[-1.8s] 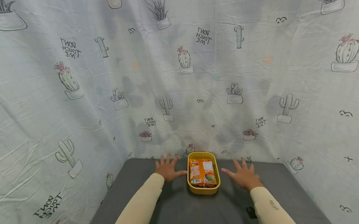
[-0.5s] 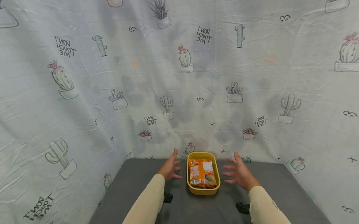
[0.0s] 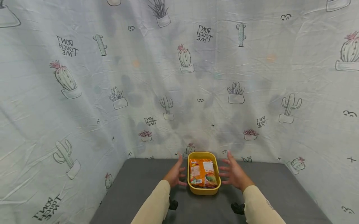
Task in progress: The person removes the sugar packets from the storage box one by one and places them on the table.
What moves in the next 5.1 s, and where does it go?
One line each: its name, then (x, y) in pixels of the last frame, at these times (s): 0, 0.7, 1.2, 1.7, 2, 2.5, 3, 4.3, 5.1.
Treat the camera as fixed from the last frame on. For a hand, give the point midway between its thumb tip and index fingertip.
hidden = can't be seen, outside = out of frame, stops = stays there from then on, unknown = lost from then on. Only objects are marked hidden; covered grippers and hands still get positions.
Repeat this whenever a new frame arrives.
orange sugar packet: (203, 174) (203, 174) (203, 174) (203, 176) (203, 175) (203, 173) (203, 173) (213, 168) (221, 163)
left hand: (180, 160) (188, 170) (188, 177) (188, 177) (188, 177) (189, 176) (189, 175) (190, 179) (189, 176)
right hand: (223, 158) (215, 159) (216, 162) (212, 168) (209, 171) (210, 170) (210, 171) (222, 166) (229, 162)

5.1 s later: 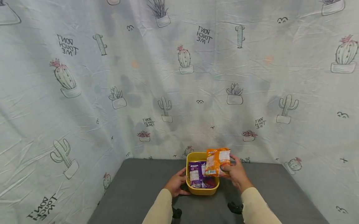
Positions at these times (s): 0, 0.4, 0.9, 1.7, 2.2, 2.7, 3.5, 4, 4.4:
orange sugar packet: (218, 162) (223, 164) (232, 167) (239, 171) (240, 179) (240, 183) (240, 185) stops
right hand: (225, 161) (231, 163) (240, 166) (248, 169) (247, 177) (248, 182) (249, 186) (247, 173) (248, 170)

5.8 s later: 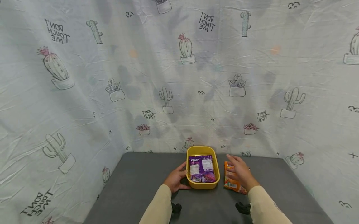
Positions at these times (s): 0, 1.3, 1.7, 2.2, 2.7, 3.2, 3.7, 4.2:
right hand: (228, 156) (215, 155) (212, 156) (210, 156) (209, 155) (210, 156) (208, 156) (206, 156)

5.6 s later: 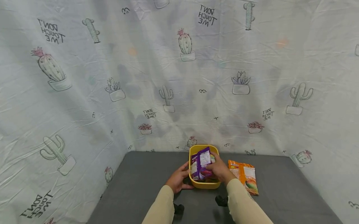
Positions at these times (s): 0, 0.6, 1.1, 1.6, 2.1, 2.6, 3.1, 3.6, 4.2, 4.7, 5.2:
purple sugar packet: (202, 164) (202, 164) (202, 162) (206, 159) (207, 159) (210, 158) (211, 155) (215, 153) (224, 153) (232, 154) (237, 157)
right hand: (207, 161) (207, 161) (208, 159) (212, 157) (215, 156) (217, 157) (218, 155) (223, 153) (232, 154) (240, 155) (247, 157)

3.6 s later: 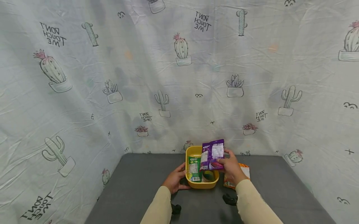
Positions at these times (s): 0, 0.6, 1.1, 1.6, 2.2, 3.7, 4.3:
purple sugar packet: (213, 155) (221, 155) (229, 156) (234, 158) (240, 163) (239, 172) (238, 171)
right hand: (220, 155) (229, 155) (236, 156) (243, 158) (248, 164) (252, 172) (256, 161)

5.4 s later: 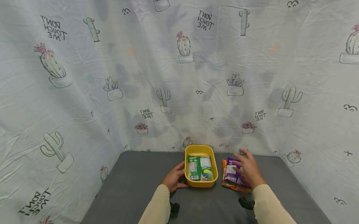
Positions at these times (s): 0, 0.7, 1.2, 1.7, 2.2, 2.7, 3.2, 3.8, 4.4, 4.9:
right hand: (237, 152) (223, 151) (217, 151) (213, 151) (208, 153) (204, 154) (201, 156) (201, 159) stops

